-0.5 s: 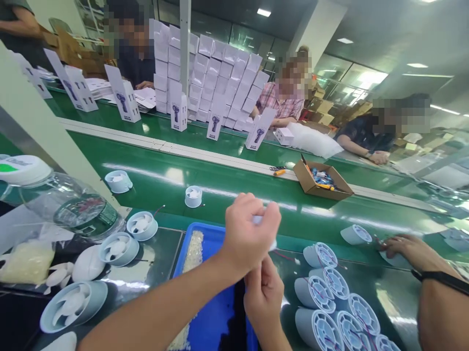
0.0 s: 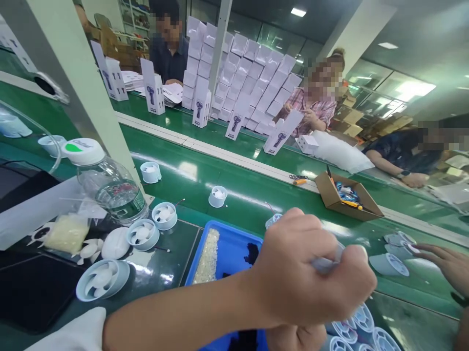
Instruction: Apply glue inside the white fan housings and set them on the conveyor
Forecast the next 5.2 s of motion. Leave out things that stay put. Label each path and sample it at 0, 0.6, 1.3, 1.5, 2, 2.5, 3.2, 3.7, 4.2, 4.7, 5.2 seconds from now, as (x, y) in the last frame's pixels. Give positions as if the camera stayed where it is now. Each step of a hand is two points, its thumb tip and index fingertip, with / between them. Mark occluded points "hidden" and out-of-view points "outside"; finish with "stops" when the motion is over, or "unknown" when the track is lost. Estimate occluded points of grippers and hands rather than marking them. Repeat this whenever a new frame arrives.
white glue tube: (274, 251) (271, 248) (244, 260) (243, 259) (263, 260) (274, 259) (269, 266) (297, 254) (290, 253) (285, 250) (268, 250)
white fan housing: (328, 259) (268, 187) (239, 202) stops
white fan housing: (218, 196) (230, 196) (242, 195) (244, 195) (249, 180) (244, 177) (256, 194) (273, 209) (276, 211) (297, 224) (245, 200)
left hand: (343, 249)/(321, 280) (278, 194)/(257, 176) (237, 208)/(237, 201) (245, 203)/(241, 199) (253, 178)/(245, 180) (246, 169)/(238, 174) (262, 180)/(254, 185) (283, 199)/(272, 204) (285, 202)/(272, 208) (307, 213)/(291, 221) (253, 208)/(244, 195)

